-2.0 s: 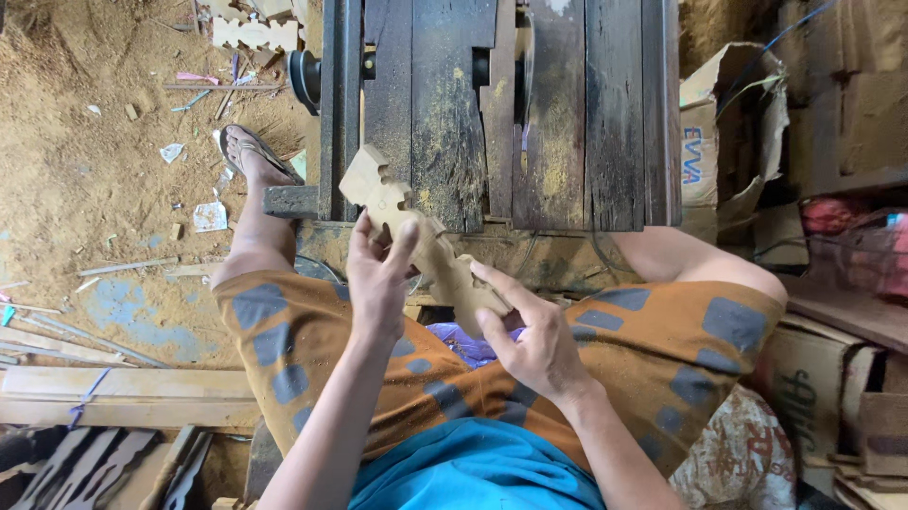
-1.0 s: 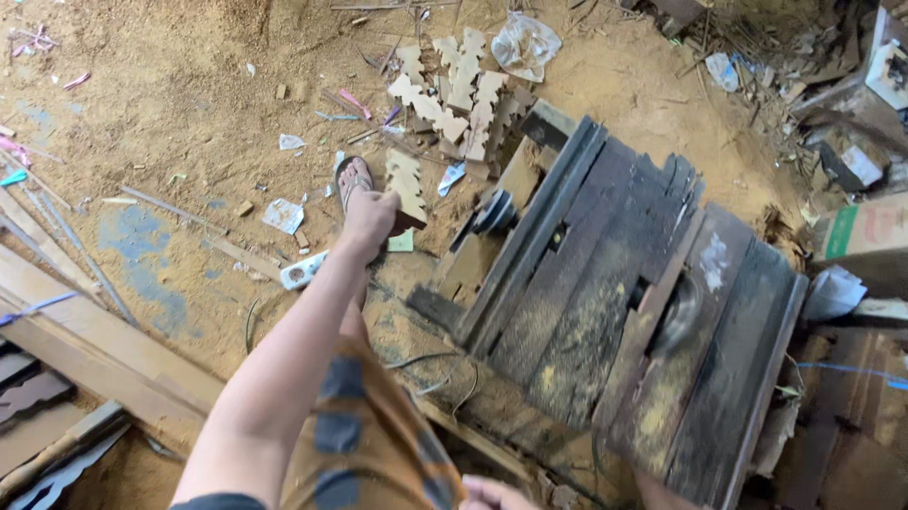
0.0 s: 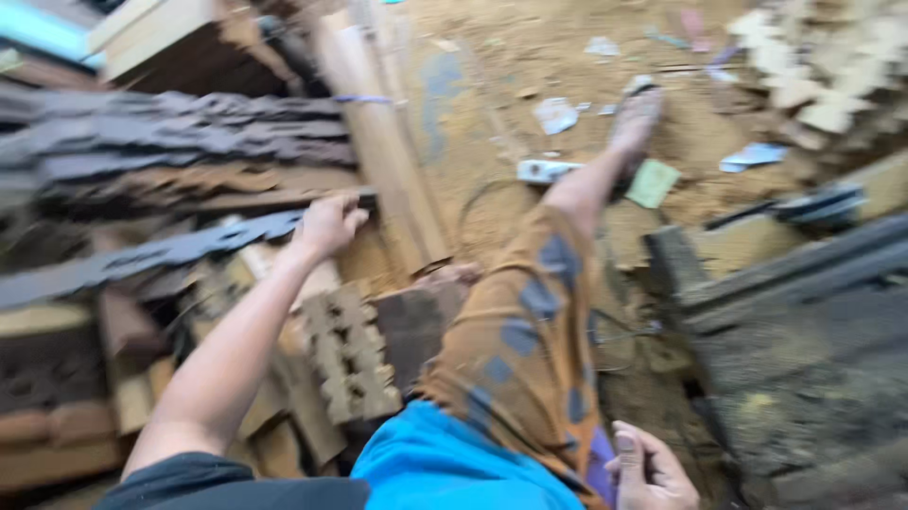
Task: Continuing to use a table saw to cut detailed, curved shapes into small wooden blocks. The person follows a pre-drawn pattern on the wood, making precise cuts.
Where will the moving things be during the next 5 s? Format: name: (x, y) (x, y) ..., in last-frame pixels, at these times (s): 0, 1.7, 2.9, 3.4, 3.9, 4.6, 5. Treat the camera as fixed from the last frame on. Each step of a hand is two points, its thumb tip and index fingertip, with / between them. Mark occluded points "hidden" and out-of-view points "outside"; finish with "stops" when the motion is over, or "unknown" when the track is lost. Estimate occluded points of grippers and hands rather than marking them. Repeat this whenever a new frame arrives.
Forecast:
notched wooden piece with drawn pattern: (348, 351) (611, 375) (640, 401) (598, 394) (600, 407) (654, 482) (640, 491)
left hand: (362, 218)/(358, 203) (621, 374)/(609, 366) (643, 383)/(646, 374) (576, 381)/(580, 369) (587, 393)/(589, 375) (597, 390)/(613, 359) (599, 391)/(603, 369)
right hand: (622, 433)/(618, 427) (636, 487)/(633, 430) outside/(715, 502) outside/(737, 508) outside/(736, 506) outside outside

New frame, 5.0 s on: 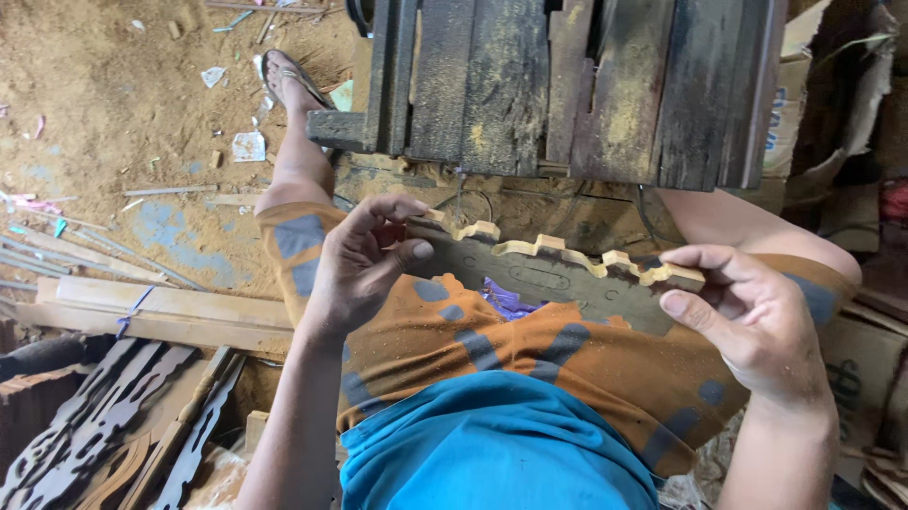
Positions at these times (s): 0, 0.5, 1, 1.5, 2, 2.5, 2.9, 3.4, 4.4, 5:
notched wooden piece with drawn pattern: (546, 276) (575, 263) (583, 271) (596, 270) (566, 185) (559, 160) (557, 152) (560, 146) (563, 141) (563, 135)
left hand: (423, 247)/(410, 220) (466, 287)/(470, 196) (480, 287)/(481, 200) (485, 253)/(521, 175) (559, 154)/(525, 109) (562, 150)/(546, 91) (564, 143)/(554, 86) (567, 137)/(558, 80) (567, 131)/(560, 76) (570, 127)/(563, 69)
right hand: (669, 300)/(672, 260) (694, 278)/(674, 246) (676, 349)/(678, 260) (688, 379)/(682, 283) (580, 256)/(575, 247) (560, 229)/(558, 211) (560, 221)/(559, 203) (564, 215)/(563, 198) (565, 212)/(564, 193) (566, 207)/(565, 188)

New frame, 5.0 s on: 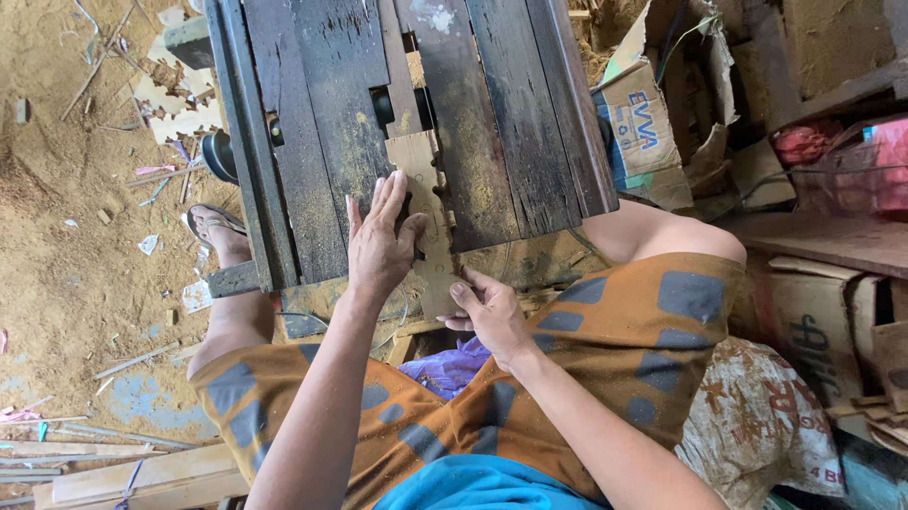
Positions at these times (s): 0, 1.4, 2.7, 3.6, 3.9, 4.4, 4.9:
notched wooden piece with drawn pattern: (427, 224) (425, 208) (419, 182) (420, 181) (420, 178) (418, 175) (414, 170)
left hand: (428, 217)/(404, 172) (424, 198)/(400, 155) (418, 175)/(392, 133) (421, 174)/(394, 132) (421, 172)/(394, 130) (419, 165)/(393, 123) (412, 176)/(372, 150)
right hand: (453, 285)/(454, 263) (452, 273)/(457, 262) (447, 259)/(451, 261) (448, 258)/(451, 258) (447, 256)/(452, 260) (447, 249)/(448, 259) (449, 255)/(452, 228)

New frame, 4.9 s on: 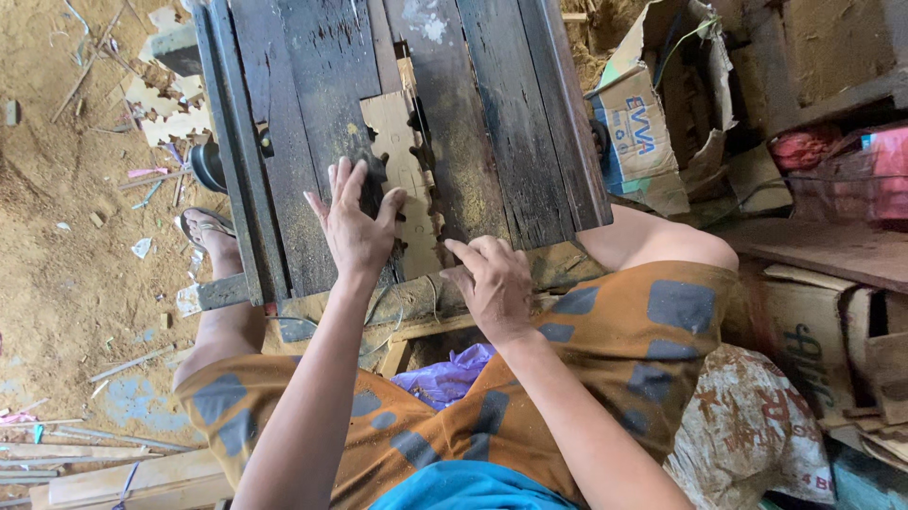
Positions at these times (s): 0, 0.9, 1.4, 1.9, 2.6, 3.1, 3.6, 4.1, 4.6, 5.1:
notched wooden piece with drawn pattern: (406, 184) (403, 166) (402, 163) (403, 160) (403, 153) (403, 150) (400, 155) (332, 270) (385, 321) (401, 372)
left hand: (405, 190)/(363, 162) (402, 182)/(383, 160) (401, 179)/(384, 157) (401, 174)/(383, 153) (400, 171)/(380, 149) (399, 166)/(380, 146) (394, 162)/(380, 148) (343, 299)/(316, 270) (273, 346)/(240, 311) (289, 377)/(286, 339)
right hand: (441, 270)/(445, 243) (436, 252)/(444, 228) (437, 248)/(444, 225) (438, 246)/(445, 220) (439, 239)/(443, 214) (438, 235)/(443, 210) (435, 230)/(442, 212) (417, 335)/(434, 280) (500, 327)/(505, 293) (517, 378)/(524, 331)

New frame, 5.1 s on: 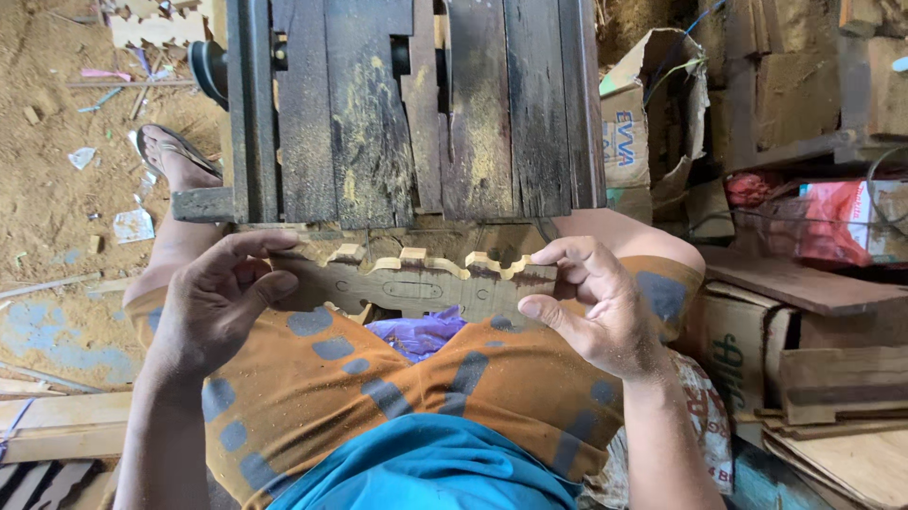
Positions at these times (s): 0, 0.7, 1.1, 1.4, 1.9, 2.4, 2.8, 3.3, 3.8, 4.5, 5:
notched wooden piece with drawn pattern: (411, 288) (460, 246) (470, 221) (476, 209) (480, 194) (481, 192) (480, 192) (480, 188) (480, 184) (481, 177) (481, 174)
left hand: (287, 280)/(290, 241) (447, 325)/(441, 307) (461, 316)/(447, 270) (474, 308)/(459, 270) (474, 293)/(465, 254) (475, 288)/(464, 251) (477, 289)/(467, 250) (470, 286)/(466, 247) (471, 280)/(466, 242) (471, 274)/(467, 236) (475, 272)/(465, 235)
right hand: (527, 305)/(541, 262) (477, 168)/(473, 151) (474, 146)/(476, 130) (474, 129)/(476, 116) (479, 113)/(482, 102) (479, 112)/(481, 101) (478, 110)/(481, 98) (478, 106)/(479, 94) (478, 102)/(479, 90) (477, 95)/(478, 83) (476, 93)/(477, 81)

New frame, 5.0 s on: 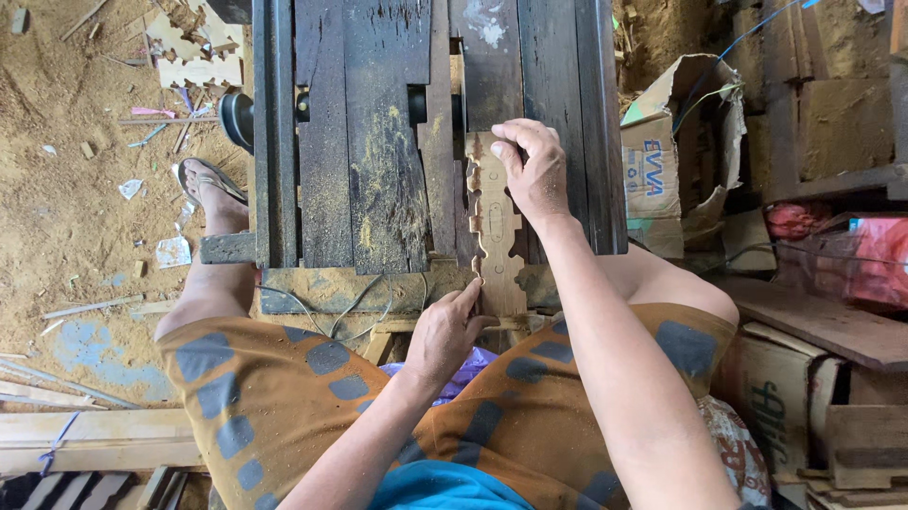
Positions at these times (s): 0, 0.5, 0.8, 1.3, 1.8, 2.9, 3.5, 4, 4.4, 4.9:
notched wooden piece with drawn pattern: (497, 222) (496, 218) (494, 217) (495, 207) (495, 200) (496, 195) (496, 191) (496, 188) (499, 185) (473, 273)
left hand: (489, 321)/(480, 281) (495, 317)/(481, 277) (486, 315)/(466, 272) (486, 305)/(483, 274) (481, 296)/(484, 264) (479, 290)/(483, 260) (477, 284)/(483, 256) (483, 282)/(482, 251) (479, 276)/(480, 247) (359, 354)/(370, 316)
right hand: (492, 143)/(493, 131) (492, 138)/(493, 127) (492, 137)/(493, 126) (492, 129)/(492, 118) (495, 122)/(493, 108) (496, 118)/(493, 104) (496, 113)/(494, 99) (495, 109)/(494, 94) (505, 105)/(501, 82) (579, 233)/(570, 205)

